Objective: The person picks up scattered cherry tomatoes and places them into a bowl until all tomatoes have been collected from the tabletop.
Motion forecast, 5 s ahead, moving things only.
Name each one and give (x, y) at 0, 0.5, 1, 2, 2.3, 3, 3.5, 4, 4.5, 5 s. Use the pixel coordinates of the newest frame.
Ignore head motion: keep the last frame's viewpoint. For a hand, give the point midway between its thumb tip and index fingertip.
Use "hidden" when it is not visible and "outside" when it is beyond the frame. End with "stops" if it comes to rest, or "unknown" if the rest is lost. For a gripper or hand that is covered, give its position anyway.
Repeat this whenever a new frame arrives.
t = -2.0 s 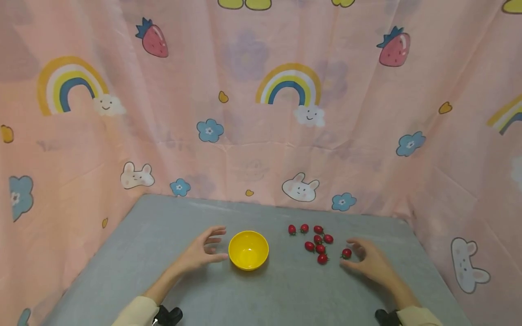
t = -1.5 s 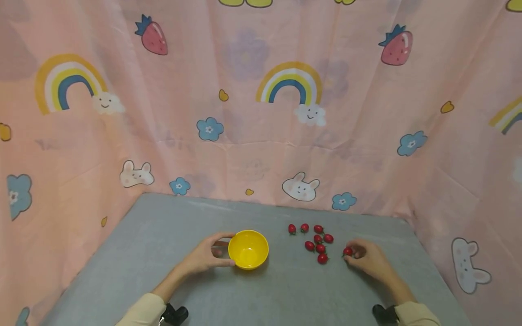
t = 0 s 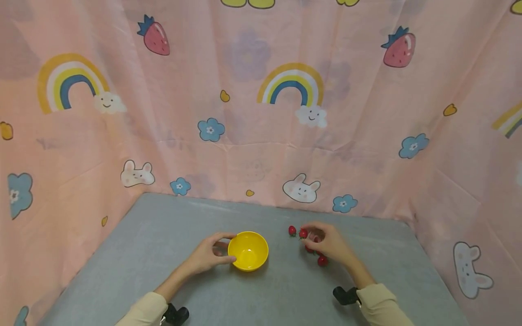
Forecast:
red cherry tomato: (303, 234) (281, 234) (269, 240) (244, 254) stops
right hand: (308, 235) (286, 234) (275, 240) (304, 240) (326, 240) (339, 243) (334, 239) (333, 240) (336, 238) (338, 231)

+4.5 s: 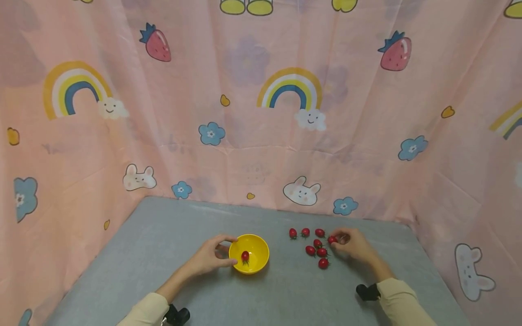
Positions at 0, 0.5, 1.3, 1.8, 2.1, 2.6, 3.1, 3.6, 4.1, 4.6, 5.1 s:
red cherry tomato: (332, 240) (333, 233) (312, 232) (294, 235) (283, 238) (268, 244) (249, 266) stops
right hand: (337, 240) (338, 233) (317, 232) (299, 235) (288, 237) (275, 244) (273, 248) (299, 247) (326, 249) (333, 258) (329, 263)

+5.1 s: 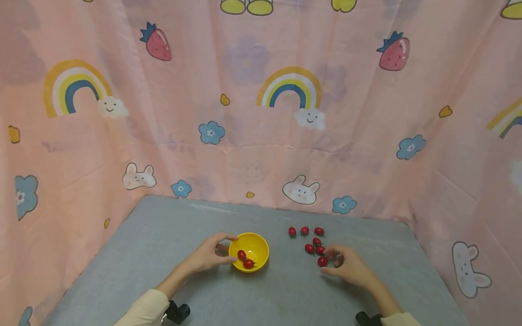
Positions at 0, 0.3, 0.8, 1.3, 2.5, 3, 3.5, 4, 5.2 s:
red cherry tomato: (322, 262) (322, 262) (323, 261) (324, 261) (315, 244) (299, 239) (286, 237) (271, 242) (252, 257)
right hand: (328, 261) (327, 261) (327, 261) (328, 260) (319, 243) (303, 239) (291, 237) (277, 242) (301, 245)

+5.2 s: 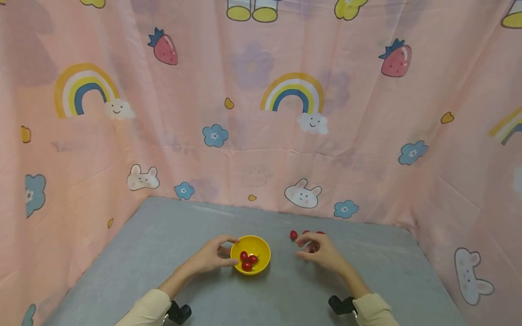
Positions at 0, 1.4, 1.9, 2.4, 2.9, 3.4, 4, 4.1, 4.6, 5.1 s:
red cherry tomato: (322, 255) (322, 255) (321, 255) (324, 251) (325, 246) (320, 242) (303, 237) (300, 237) (284, 237) (272, 238)
right hand: (303, 248) (328, 253) (326, 254) (330, 250) (329, 246) (324, 241) (308, 238) (305, 238) (289, 237) (277, 238)

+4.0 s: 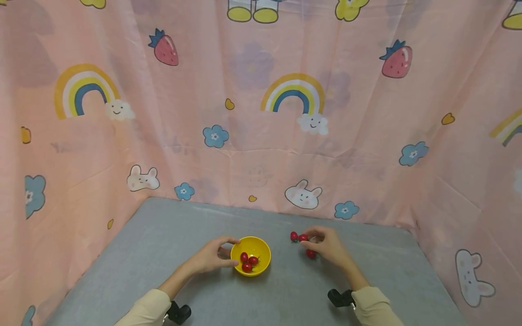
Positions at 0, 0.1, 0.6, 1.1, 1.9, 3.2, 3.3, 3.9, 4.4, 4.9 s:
red cherry tomato: (303, 238) (300, 238) (284, 238) (272, 239) (252, 253) stops
right hand: (309, 239) (305, 239) (290, 239) (277, 239) (281, 240) (330, 248) (329, 249) (323, 245) stops

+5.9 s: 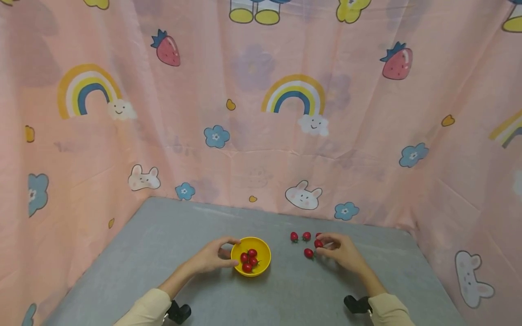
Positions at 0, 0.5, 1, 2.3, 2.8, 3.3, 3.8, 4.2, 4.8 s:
red cherry tomato: (318, 244) (308, 238) (295, 236) (269, 243) (259, 258) stops
right hand: (323, 244) (312, 239) (300, 235) (274, 244) (277, 246) (292, 248) (314, 246) (328, 242) (325, 236)

